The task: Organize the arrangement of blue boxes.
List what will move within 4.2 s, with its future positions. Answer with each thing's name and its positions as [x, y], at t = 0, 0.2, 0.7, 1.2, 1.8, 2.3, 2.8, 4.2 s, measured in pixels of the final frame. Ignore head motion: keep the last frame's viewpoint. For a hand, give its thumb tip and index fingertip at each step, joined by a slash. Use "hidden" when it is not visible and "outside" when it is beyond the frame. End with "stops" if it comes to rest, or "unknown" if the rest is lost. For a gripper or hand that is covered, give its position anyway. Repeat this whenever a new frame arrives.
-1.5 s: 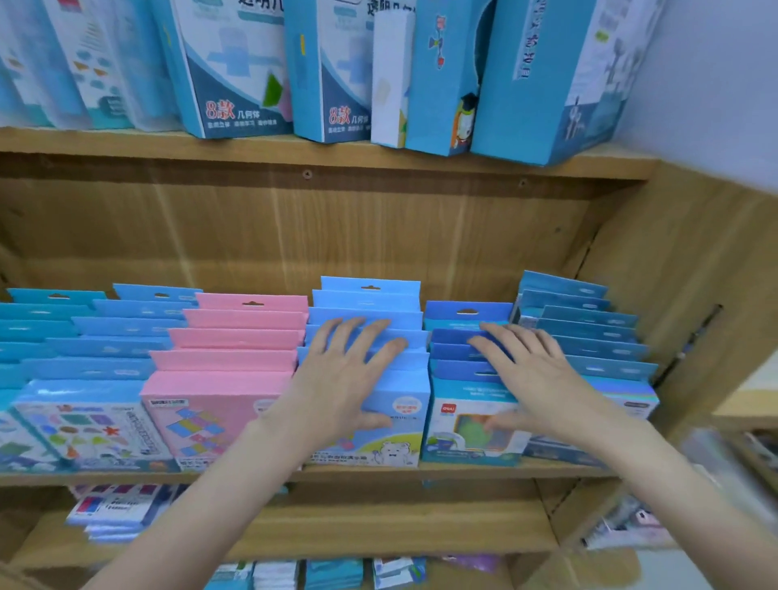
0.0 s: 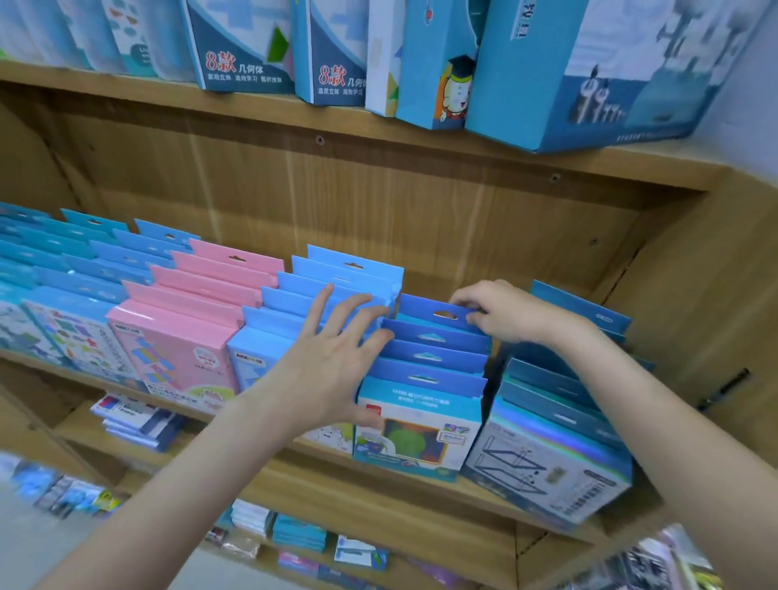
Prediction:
white and teal box with holographic top: [547, 460] [547, 460] [547, 460] [541, 463] [525, 460] [526, 457] [535, 459] [535, 459]
box with teal hang tab: [580, 314] [580, 314] [580, 314] [580, 314] [580, 314] [580, 314] [575, 308] [558, 303]
left hand: [379, 437]/[373, 342] [378, 435]/[373, 347] [371, 437]/[374, 342] [476, 450]/[485, 325] [432, 476]/[464, 355] [511, 466]/[499, 347] [507, 448]/[517, 343] [511, 410]/[512, 326]
right hand: [467, 313]/[445, 319] [457, 316]/[438, 323] [449, 318]/[427, 314] [519, 460]/[541, 340] [522, 496]/[533, 366] [517, 468]/[575, 364] [562, 325]/[554, 319] [556, 317]/[542, 309]

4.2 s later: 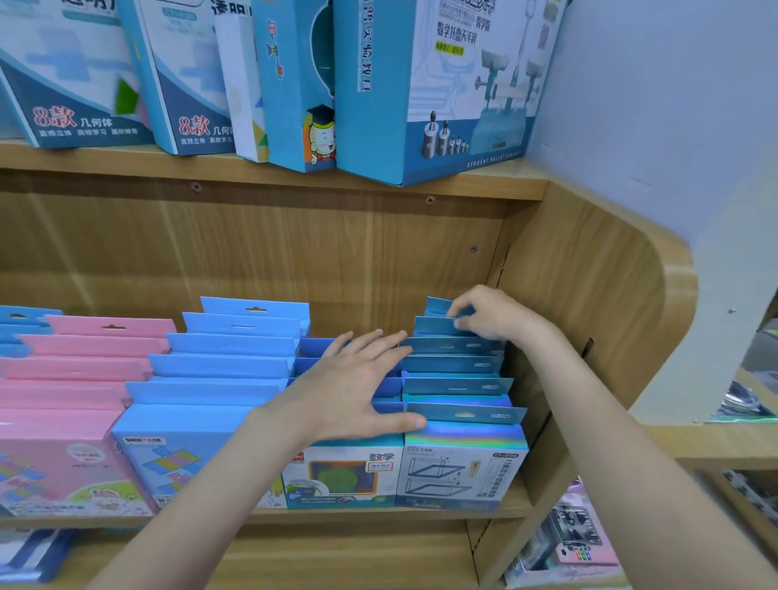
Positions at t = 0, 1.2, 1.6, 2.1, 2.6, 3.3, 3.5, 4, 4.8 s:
box with teal hang tab: [455, 309] [435, 315] stops
left hand: [425, 421]/[417, 340] [405, 328]/[401, 320] [384, 319]/[398, 314] [388, 323]/[398, 309] [385, 322]/[397, 311] [397, 374]/[400, 340] [386, 451]/[382, 393] [376, 451]/[365, 407] [358, 444]/[355, 397]
right hand: [454, 322]/[442, 318] [455, 311]/[433, 314] [452, 281]/[444, 290] [476, 273]/[452, 290] [474, 272]/[446, 291] [473, 391]/[475, 324] [467, 481]/[461, 382] [467, 461]/[465, 379] [447, 448]/[463, 368]

